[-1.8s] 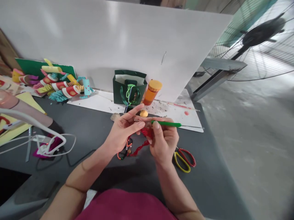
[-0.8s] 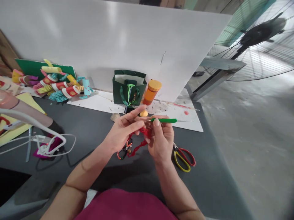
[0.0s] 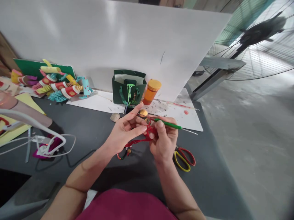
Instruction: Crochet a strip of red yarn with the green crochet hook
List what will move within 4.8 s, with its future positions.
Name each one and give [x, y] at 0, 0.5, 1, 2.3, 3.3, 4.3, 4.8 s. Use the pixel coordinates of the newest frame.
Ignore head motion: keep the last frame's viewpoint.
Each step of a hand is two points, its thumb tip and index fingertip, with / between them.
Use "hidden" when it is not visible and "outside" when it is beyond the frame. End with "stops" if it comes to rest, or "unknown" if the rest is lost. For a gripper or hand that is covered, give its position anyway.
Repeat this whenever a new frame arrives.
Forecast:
green crochet hook: [167, 124] [176, 119] [178, 137] [162, 128] [164, 123] [174, 121] [163, 120]
left hand: [148, 127]/[144, 103] [144, 124]/[141, 101] [144, 124]/[138, 99] [144, 124]/[137, 99] [147, 131]/[149, 111] [142, 129]/[146, 111] [144, 128]/[144, 105]
right hand: [157, 119]/[155, 121] [168, 119]/[163, 121] [154, 129]/[153, 127] [149, 124]/[150, 122] [157, 121]/[154, 122] [166, 121]/[161, 120] [155, 117]/[151, 120]

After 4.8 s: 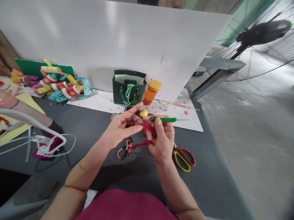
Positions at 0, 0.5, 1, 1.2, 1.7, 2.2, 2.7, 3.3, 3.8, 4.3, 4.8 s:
green crochet hook: [163, 120] [164, 121] [166, 128] [168, 123] [176, 118] [175, 119] [174, 120] [175, 121] [175, 124] [175, 126] [174, 133]
left hand: [144, 128]/[144, 105] [142, 127]/[138, 98] [143, 127]/[140, 99] [142, 127]/[141, 99] [142, 127]/[140, 100] [142, 126]/[141, 100] [142, 126]/[141, 100] [141, 126]/[141, 101] [142, 126]/[140, 101] [141, 126]/[143, 107] [139, 123]/[136, 98]
right hand: [155, 117]/[152, 120] [153, 119]/[151, 120] [153, 123]/[156, 122] [158, 119]/[157, 120] [170, 116]/[164, 121] [168, 116]/[163, 121] [166, 117]/[161, 122] [164, 119]/[160, 122] [163, 121]/[159, 122] [162, 122]/[159, 124] [156, 128]/[153, 126]

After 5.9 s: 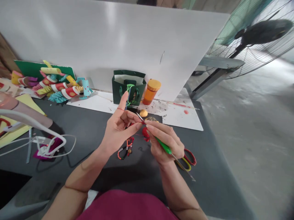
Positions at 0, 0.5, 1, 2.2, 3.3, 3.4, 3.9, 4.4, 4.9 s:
green crochet hook: [162, 143] [169, 137] [179, 131] [165, 133] [156, 137] [161, 133] [177, 124] [167, 123] [163, 130]
left hand: [144, 123]/[129, 90] [144, 123]/[132, 93] [143, 123]/[135, 96] [142, 125]/[141, 104] [147, 123]/[143, 103] [147, 125]/[144, 104] [144, 126]/[144, 107] [148, 128]/[149, 107] [145, 125]/[142, 104]
right hand: [147, 130]/[147, 127] [151, 128]/[152, 124] [165, 126]/[162, 127] [152, 127]/[150, 123] [144, 128]/[145, 126] [149, 127]/[150, 124] [166, 123]/[163, 121] [157, 120]/[155, 122] [151, 126]/[150, 122]

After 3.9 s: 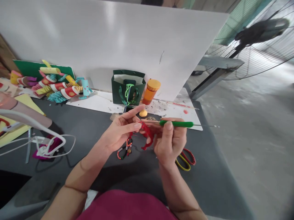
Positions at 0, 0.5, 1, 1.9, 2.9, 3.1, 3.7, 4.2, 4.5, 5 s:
green crochet hook: [176, 124] [166, 123] [162, 130] [161, 122] [157, 123] [160, 122] [159, 121] [156, 131] [162, 125] [169, 124]
right hand: [165, 123]/[162, 121] [156, 120]/[154, 121] [151, 126]/[149, 122] [153, 119]/[148, 121] [145, 121]/[144, 120] [148, 119]/[147, 118] [149, 119]/[147, 119] [146, 125]/[145, 122] [151, 122]/[149, 121] [157, 121]/[154, 121]

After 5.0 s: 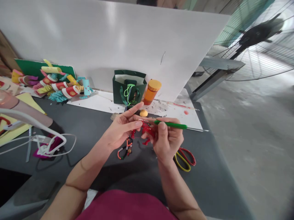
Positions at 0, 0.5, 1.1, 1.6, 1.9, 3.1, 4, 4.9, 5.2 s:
green crochet hook: [170, 125] [166, 122] [163, 128] [167, 118] [161, 128] [164, 124] [175, 127] [156, 136] [171, 127]
left hand: [145, 123]/[143, 104] [145, 123]/[146, 105] [147, 123]/[145, 106] [145, 126]/[148, 111] [147, 121]/[144, 106] [148, 126]/[149, 111] [143, 123]/[144, 105] stops
right hand: [159, 121]/[155, 122] [157, 119]/[153, 120] [152, 124]/[150, 121] [161, 116]/[156, 119] [149, 125]/[148, 122] [154, 121]/[153, 122] [165, 124]/[161, 122] [144, 129]/[146, 126] [160, 124]/[157, 123]

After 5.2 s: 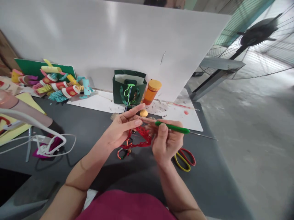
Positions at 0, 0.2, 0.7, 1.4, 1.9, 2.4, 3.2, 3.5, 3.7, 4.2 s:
green crochet hook: [172, 127] [173, 120] [157, 131] [168, 125] [167, 118] [169, 119] [168, 116] [176, 118] [180, 121] [183, 129]
left hand: [144, 121]/[144, 106] [144, 124]/[147, 111] [147, 121]/[143, 103] [147, 126]/[144, 102] [147, 127]/[145, 102] [148, 127]/[145, 104] [146, 127]/[145, 105] [146, 126]/[146, 106] [145, 126]/[145, 106] [146, 124]/[144, 108]
right hand: [161, 124]/[158, 122] [167, 117]/[161, 120] [147, 125]/[147, 122] [162, 121]/[160, 120] [167, 116]/[162, 117] [170, 119]/[163, 119] [168, 114]/[160, 117] [173, 116]/[167, 121] [174, 119]/[167, 122] [173, 126]/[167, 127]

